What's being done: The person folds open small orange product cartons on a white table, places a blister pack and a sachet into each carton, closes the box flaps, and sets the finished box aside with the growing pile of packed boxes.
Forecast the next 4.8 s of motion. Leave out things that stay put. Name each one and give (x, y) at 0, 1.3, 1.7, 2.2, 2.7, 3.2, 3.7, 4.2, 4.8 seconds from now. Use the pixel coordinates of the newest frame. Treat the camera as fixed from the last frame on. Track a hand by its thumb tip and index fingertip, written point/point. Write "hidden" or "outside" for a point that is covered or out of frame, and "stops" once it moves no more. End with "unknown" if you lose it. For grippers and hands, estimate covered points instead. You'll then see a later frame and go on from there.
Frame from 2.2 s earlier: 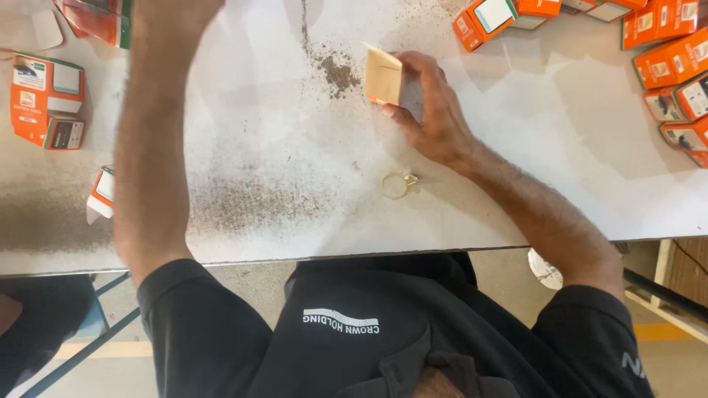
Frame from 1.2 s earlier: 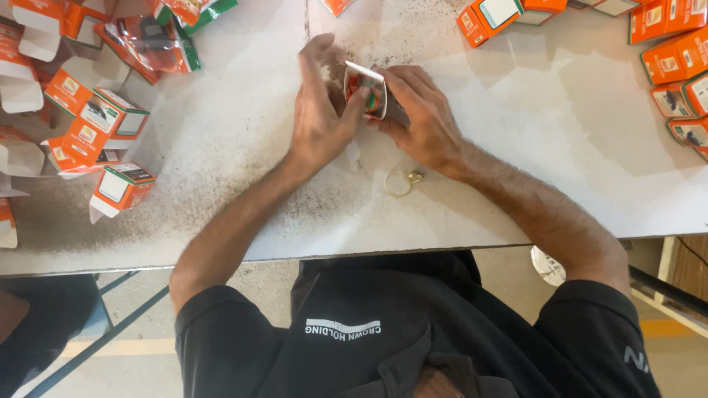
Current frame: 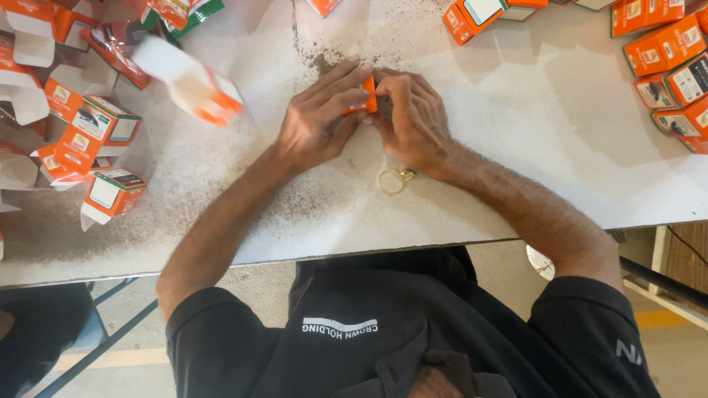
small orange carton: (323, 7) (381, 74) (371, 96) (362, 74) (364, 92) (361, 91) (359, 98) (362, 107) (366, 110)
orange and green sachet: hidden hidden (312, 84) (367, 94) (365, 93) (358, 89) hidden hidden hidden
right hand: (367, 116)/(382, 91) (378, 97)/(392, 44) (377, 120)/(375, 70) (374, 119)/(369, 73) (370, 124)/(369, 69) (365, 125)/(382, 76) (367, 127)/(368, 101) (367, 124)/(386, 91) (369, 126)/(365, 83)

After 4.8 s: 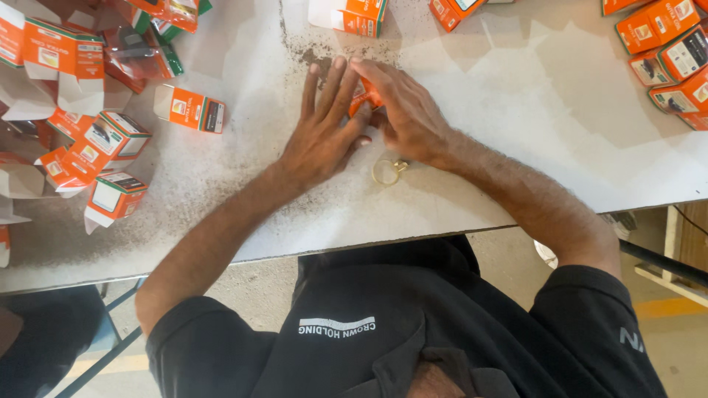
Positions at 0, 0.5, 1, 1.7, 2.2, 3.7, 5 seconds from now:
small orange carton: (354, 14) (415, 21) (370, 68) (361, 77) (358, 72) (358, 86) hidden
orange and green sachet: hidden hidden hidden (368, 85) (356, 77) hidden hidden
small orange carton: (194, 111) (194, 111) (194, 111) (194, 111) (194, 111) (194, 111) (349, 77)
left hand: (372, 129)/(366, 101) (388, 46)/(389, 21) unknown
right hand: (369, 113)/(362, 66) (404, 62)/outside (376, 97)/(382, 41) (373, 104)/(366, 59) (360, 110)/(376, 53) (360, 106)/(373, 61) (366, 100)/(369, 47)

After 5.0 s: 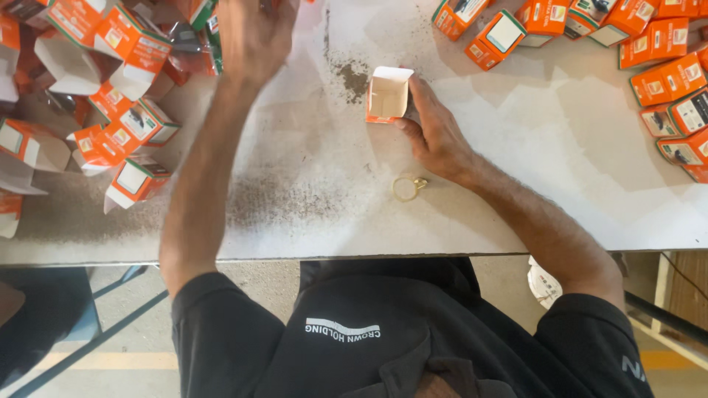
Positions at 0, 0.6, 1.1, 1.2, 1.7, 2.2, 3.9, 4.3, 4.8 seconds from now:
small orange carton: hidden hidden hidden hidden hidden hidden (399, 106) (387, 123) (384, 104)
orange and green sachet: hidden hidden hidden hidden hidden hidden (343, 20) (360, 107) (391, 114)
left hand: (301, 4)/(283, 3) (391, 114)/(384, 93) (377, 86)/(364, 86) (378, 92)/(372, 83) (363, 94)/(371, 85) (383, 112)/(382, 111) (326, 21)/(330, 10) (370, 116)/(361, 95) (390, 131)/(387, 108)
right hand: (396, 121)/(406, 73) (395, 126)/(398, 76) (386, 127)/(395, 82) (389, 127)/(385, 88) (391, 125)/(399, 114) (389, 125)/(402, 98) (398, 124)/(404, 76) (369, 162)/(394, 79) (372, 145)/(386, 79)

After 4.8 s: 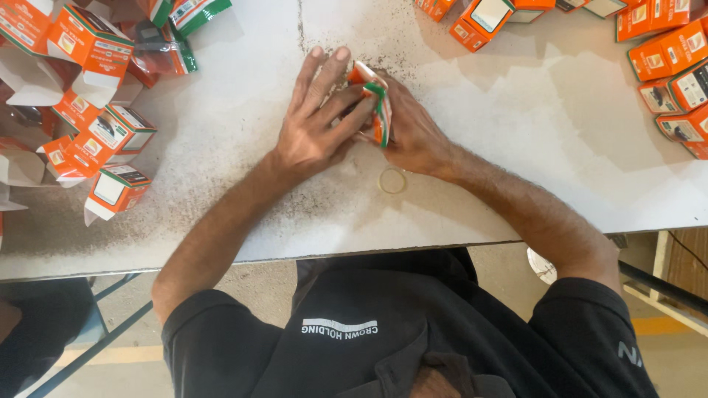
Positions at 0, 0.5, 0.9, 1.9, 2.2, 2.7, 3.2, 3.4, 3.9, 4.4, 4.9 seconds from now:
orange and green sachet: (373, 104) (354, 90) (360, 96) hidden hidden hidden hidden hidden hidden hidden hidden
small orange carton: hidden hidden hidden hidden (248, 127) (253, 114) (357, 97) (361, 96) (360, 104) (356, 102) (354, 108)
orange and green sachet: hidden hidden hidden hidden hidden hidden hidden (226, 22) (312, 67) (367, 107) (362, 113)
orange and green sachet: hidden hidden hidden hidden hidden hidden hidden (273, 29) (300, 38) (297, 52) (297, 52)
left hand: (374, 121)/(368, 98) (352, 99)/(333, 64) (367, 101)/(356, 84) (362, 131)/(364, 104) (369, 133)/(362, 117) (274, 127)/(240, 103) (213, 12)/(212, 11) (266, 64)/(264, 54) (307, 85)/(295, 95) (353, 128)/(356, 123) (354, 142)/(355, 135)
right hand: (356, 137)/(365, 68) (368, 128)/(372, 74) (366, 124)/(393, 67) (380, 122)/(387, 85) (371, 122)/(385, 81) (403, 84)/(452, 21) (363, 122)/(362, 71) (364, 120)/(369, 71) (361, 130)/(367, 83) (375, 130)/(370, 95) (371, 136)/(364, 93)

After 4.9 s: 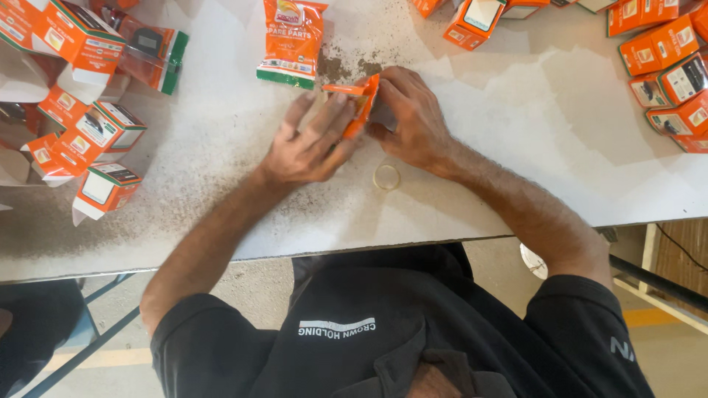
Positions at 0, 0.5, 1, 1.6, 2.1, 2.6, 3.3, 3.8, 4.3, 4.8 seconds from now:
small orange carton: (352, 99) (355, 90) (351, 97) (350, 96) (355, 105) (360, 106) (364, 109) hidden hidden hidden
orange and green sachet: (361, 105) (356, 97) (351, 100) (345, 98) hidden hidden hidden hidden hidden hidden
small orange carton: hidden hidden hidden hidden hidden hidden hidden hidden outside (384, 87)
orange and green sachet: (292, 42) (292, 42) (292, 42) (292, 42) (292, 42) (292, 42) (292, 42) (292, 42) (292, 42) (312, 31)
left hand: (352, 135)/(353, 128) (351, 110)/(342, 101) (359, 97)/(351, 77) (343, 93)/(348, 83) (352, 98)/(349, 92) (350, 94)/(353, 81) (365, 146)/(362, 121) unknown
right hand: (369, 129)/(362, 84) (356, 129)/(366, 72) (356, 126)/(368, 70) (358, 130)/(361, 87) (362, 129)/(364, 99) (365, 127)/(365, 97) (366, 128)/(377, 83) unknown

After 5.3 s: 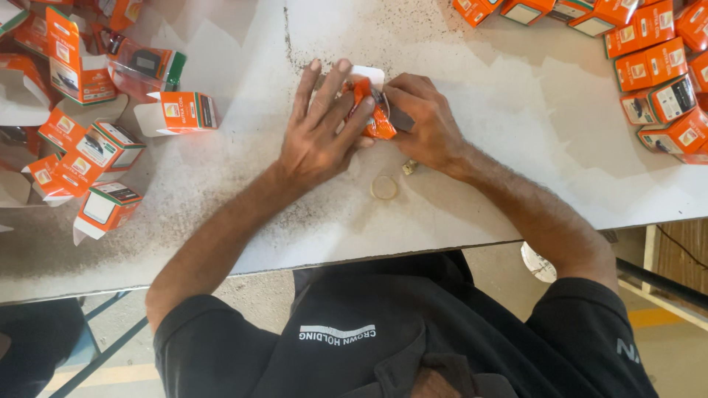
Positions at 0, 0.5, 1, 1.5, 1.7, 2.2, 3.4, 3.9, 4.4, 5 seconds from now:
small orange carton: (367, 91) (367, 97) (363, 94) (365, 106) (372, 109) (372, 110) hidden hidden hidden hidden
small orange carton: (183, 112) (183, 112) (183, 112) (183, 112) (183, 112) (183, 112) (348, 119) (339, 107) stops
orange and green sachet: (148, 66) (148, 66) (148, 66) (148, 66) (148, 66) (148, 66) (264, 91) (351, 122) (344, 118) hidden
left hand: (377, 135)/(371, 102) (372, 102)/(340, 61) (363, 127)/(365, 89) (356, 97)/(365, 89) (377, 138)/(371, 111) (376, 145)/(364, 126) (274, 90)/(271, 77) (354, 130)/(350, 110) (322, 105)/(335, 92) (338, 111)/(341, 98)
right hand: (381, 128)/(377, 92) (372, 134)/(377, 87) (370, 128)/(366, 86) (371, 127)/(377, 110) (374, 124)/(392, 101) (368, 133)/(380, 91) (351, 142)/(349, 98) (345, 146)/(348, 98) (345, 148)/(355, 89) (351, 130)/(345, 105)

